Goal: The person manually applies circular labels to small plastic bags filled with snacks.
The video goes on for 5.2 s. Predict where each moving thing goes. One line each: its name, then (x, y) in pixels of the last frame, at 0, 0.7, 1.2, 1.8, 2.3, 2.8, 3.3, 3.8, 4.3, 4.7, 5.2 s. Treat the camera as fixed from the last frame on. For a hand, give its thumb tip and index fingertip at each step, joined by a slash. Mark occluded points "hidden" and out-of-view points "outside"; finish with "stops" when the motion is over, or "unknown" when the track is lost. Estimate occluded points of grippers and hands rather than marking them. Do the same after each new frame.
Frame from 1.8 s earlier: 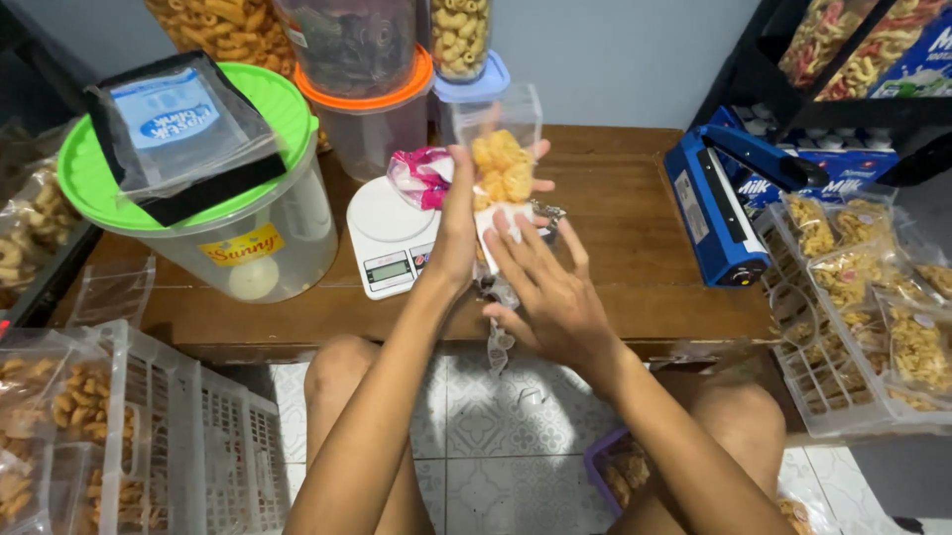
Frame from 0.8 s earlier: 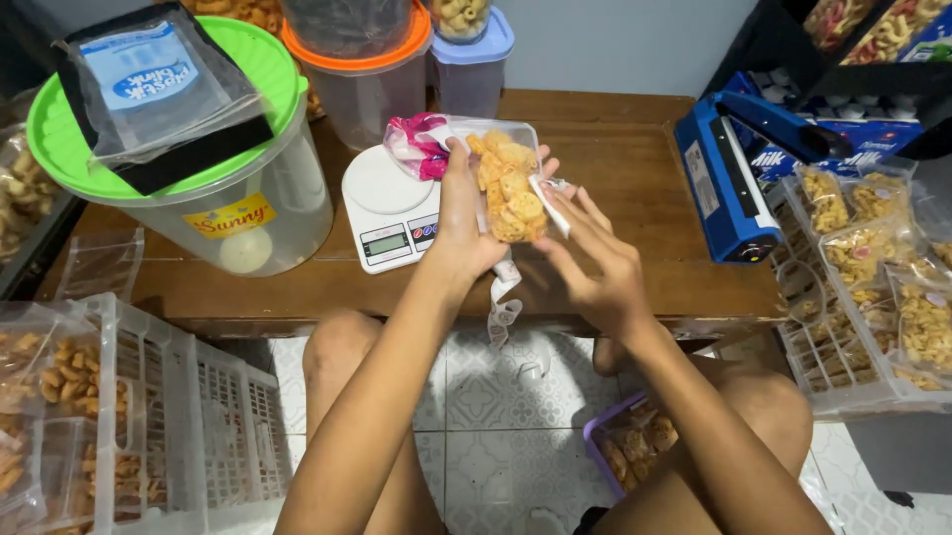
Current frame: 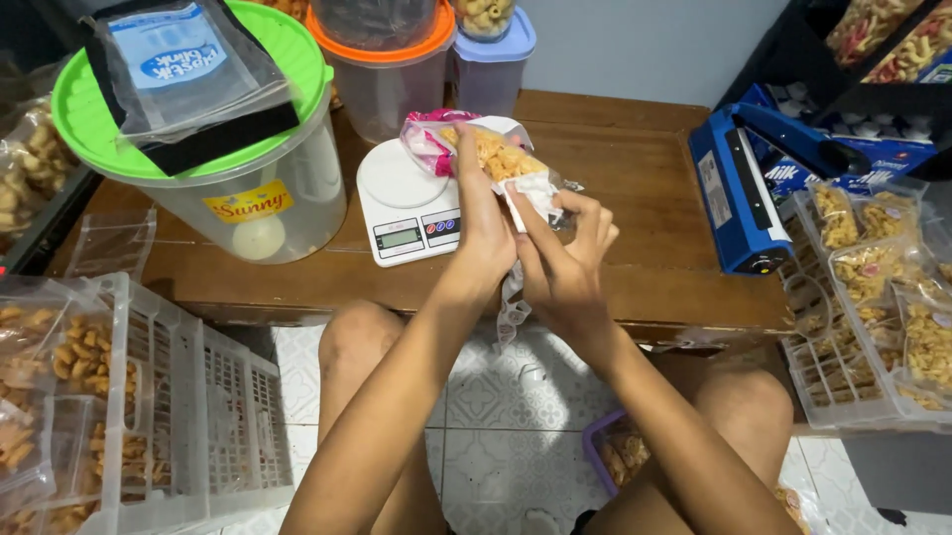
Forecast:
clear bag of orange snacks: (501, 158) (472, 161) (483, 169) (487, 167) (476, 151) (479, 143) (470, 139) (488, 152) (510, 178) (523, 190) (481, 166)
white tissue: (533, 198) (533, 211) (547, 175) (564, 179) (563, 190) (575, 215) (572, 249) (585, 259) stops
strip of round stickers: (512, 300) (512, 300) (512, 300) (512, 300) (512, 300) (512, 300) (512, 300) (512, 272) (519, 268) (545, 269) (548, 252)
left hand: (466, 125)/(482, 145) (425, 131)/(456, 134) (451, 136)/(477, 141) (444, 146)/(473, 143) (442, 133)/(460, 117) (446, 116)/(490, 95) (434, 114)/(467, 85) (467, 115)/(460, 91) (521, 150)/(525, 112) (532, 162)/(536, 137) (480, 133)/(468, 114)
right hand: (524, 229)/(514, 196) (522, 239)/(499, 216) (546, 210)/(531, 174) (550, 211)/(538, 183) (554, 202)/(543, 187) (580, 223)/(579, 234) (567, 271)/(567, 275) (532, 314)/(532, 308) (535, 246)/(535, 246) (543, 228)/(538, 215) (552, 246)/(545, 227)

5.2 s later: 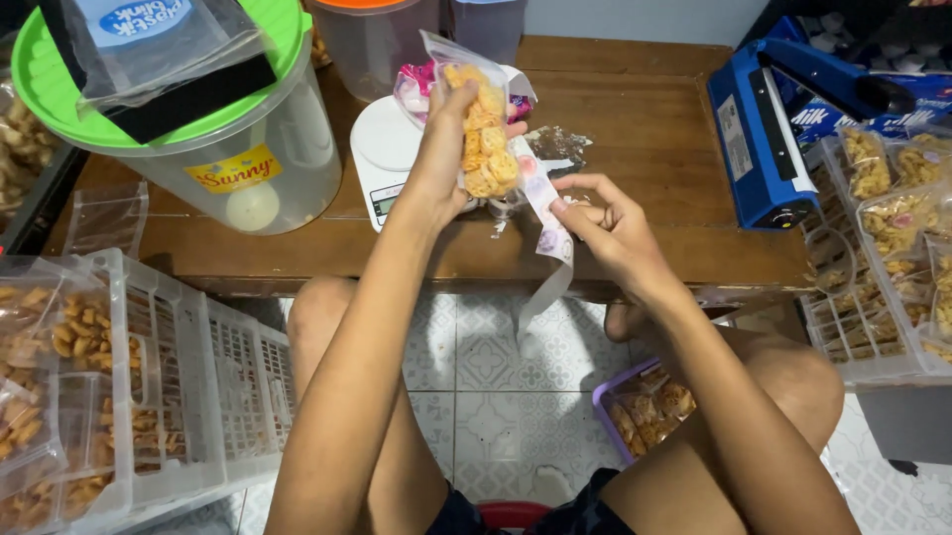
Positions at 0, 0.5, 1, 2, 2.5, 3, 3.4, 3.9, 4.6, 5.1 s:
clear bag of orange snacks: (479, 123) (433, 108) (407, 106) (506, 132) (519, 133) (411, 99) (423, 100) (434, 85) (463, 89) (500, 92)
strip of round stickers: (547, 215) (550, 200) (611, 191) (612, 195) (536, 239) (525, 182) (532, 178) (531, 203) (510, 287) (526, 295)
left hand: (476, 85)/(464, 65) (408, 71)/(408, 65) (378, 70)/(370, 65) (505, 89)/(509, 79) (512, 86)/(521, 80) (377, 66)/(407, 57) (391, 65)/(414, 56) (406, 47)/(398, 27) (443, 56)/(456, 39) (490, 73)/(490, 49)
right hand: (558, 209)/(550, 188) (579, 223)/(565, 184) (713, 222)/(690, 183) (623, 159)/(622, 128) (565, 187)/(569, 138) (564, 204)/(553, 158) (573, 234)/(562, 158) (597, 175)/(594, 176) (572, 163)/(561, 147) (562, 156)/(543, 151)

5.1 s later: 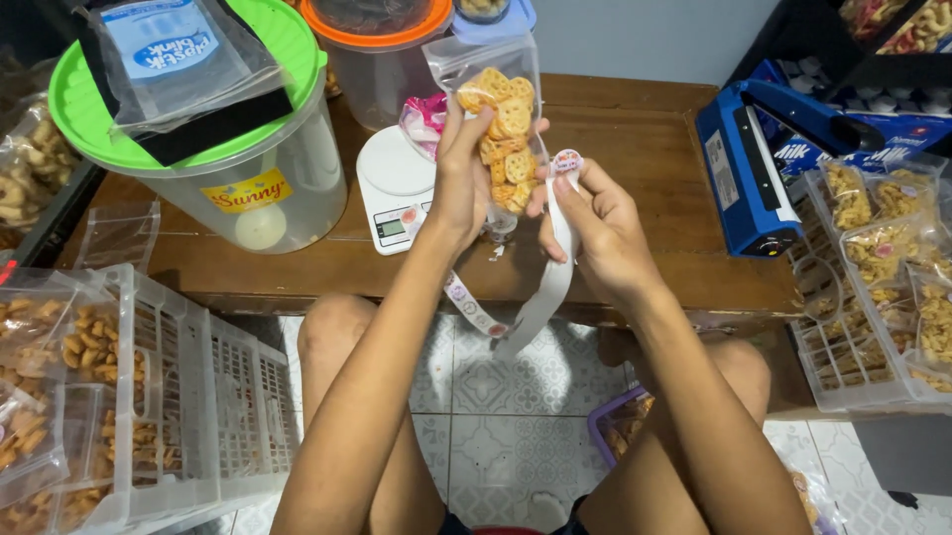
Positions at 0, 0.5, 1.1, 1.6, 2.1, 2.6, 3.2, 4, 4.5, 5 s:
clear bag of orange snacks: (500, 125) (538, 131) (545, 134) (548, 131) (543, 131) (545, 125) (495, 125) (479, 133) (498, 136) (537, 166)
white tissue: (593, 245) (593, 245) (593, 245) (593, 245) (593, 245) (593, 245) (593, 245) (593, 245) (573, 237) (573, 254)
strip of round stickers: (521, 305) (528, 303) (537, 299) (540, 301) (543, 301) (541, 300) (516, 302) (476, 314) (483, 261) (483, 261)
left hand: (491, 107)/(492, 86) (518, 125)/(508, 83) (532, 136)/(531, 91) (534, 133)/(528, 85) (534, 137)/(533, 95) (558, 138)/(545, 97) (508, 102)/(489, 88) (477, 102)/(463, 91) (513, 121)/(501, 106) (565, 157)/(555, 128)
right hand: (557, 184)/(540, 178) (565, 162)/(542, 162) (574, 150)/(547, 173) (573, 145)/(550, 170) (570, 149)/(549, 177) (566, 153)/(546, 180) (504, 220)/(496, 246) (551, 311)/(553, 312) (567, 253)/(576, 235) (558, 260)/(570, 249)

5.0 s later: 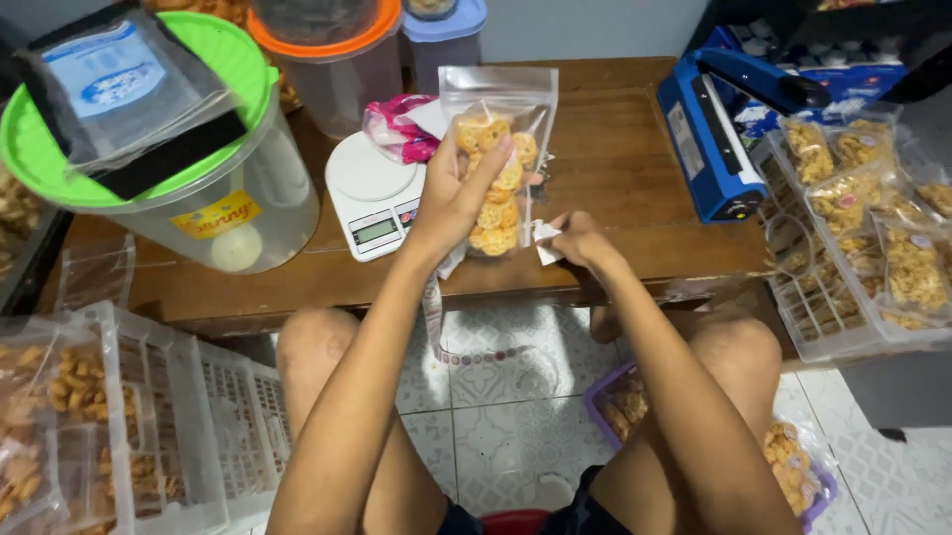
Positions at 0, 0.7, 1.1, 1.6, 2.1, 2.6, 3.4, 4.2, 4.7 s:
clear bag of orange snacks: (495, 160) (572, 223) (561, 205) (562, 222) (561, 219) (572, 216) (563, 229) (572, 226) (584, 211)
white tissue: (546, 241) (609, 212) (592, 206) (600, 210) (594, 222) (605, 226) (599, 220) (585, 179) (610, 182)
left hand: (519, 149)/(509, 121) (573, 214)/(576, 148) (581, 184)/(564, 151) (577, 185)/(564, 164) (576, 195)/(566, 168) (595, 190)/(568, 165) (565, 195)/(566, 180) (572, 194)/(573, 162) (583, 194)/(591, 139)
right hand: (537, 247)/(549, 235) (605, 190)/(580, 190) (588, 186)/(564, 187) (577, 209)/(564, 192) (581, 216)/(569, 204) (584, 211)/(581, 208) (575, 214)/(571, 207) (569, 175)/(572, 172) (579, 172)/(584, 163)

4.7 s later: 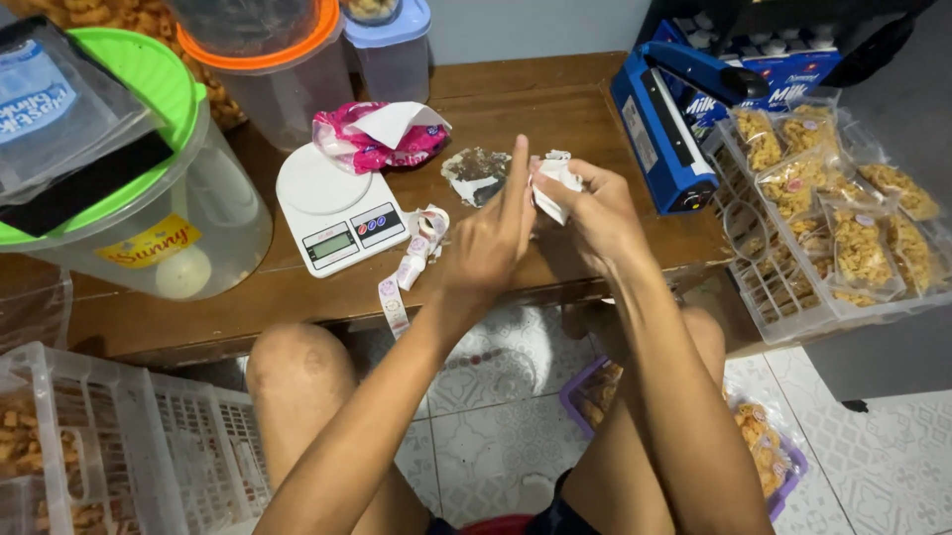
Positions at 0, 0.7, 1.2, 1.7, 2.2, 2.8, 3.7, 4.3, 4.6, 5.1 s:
clear bag of orange snacks: (531, 215) (515, 231) (504, 238) (484, 246) (466, 238) (509, 225) (431, 195) (500, 231) (628, 216) (777, 324)
white tissue: (555, 184) (558, 183) (551, 196) (545, 195) (534, 228) (572, 189) (535, 237) (526, 203) stops
left hand: (529, 198)/(530, 143) (521, 188)/(514, 181) (521, 188)/(513, 185) (514, 191)/(513, 186) (507, 190)/(499, 190) (521, 207)/(523, 186) (527, 186)/(525, 186) (485, 124)/(491, 120) (615, 177)/(635, 129) (796, 291)/(837, 254)
right hand: (524, 176)/(530, 166) (530, 185)/(539, 177) (538, 211)/(532, 189) (515, 204)/(520, 182) (513, 241)/(508, 217) (547, 200)/(547, 167) (520, 245)/(519, 216) (521, 242)/(502, 205) (622, 257)/(638, 218) (766, 349)/(776, 352)

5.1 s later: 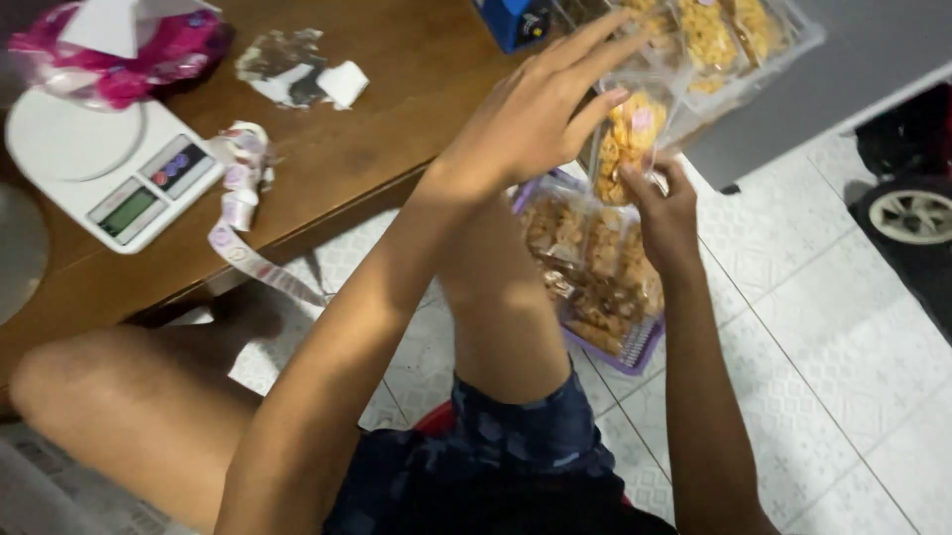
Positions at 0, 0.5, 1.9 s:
clear bag of orange snacks: (629, 137) (609, 234) hidden
left hand: (619, 92)/(649, 32) (613, 195)/(615, 177) (228, 99)/(258, 79)
right hand: (624, 166)/(635, 166) (593, 236)/(626, 244) (233, 94)/(225, 103)

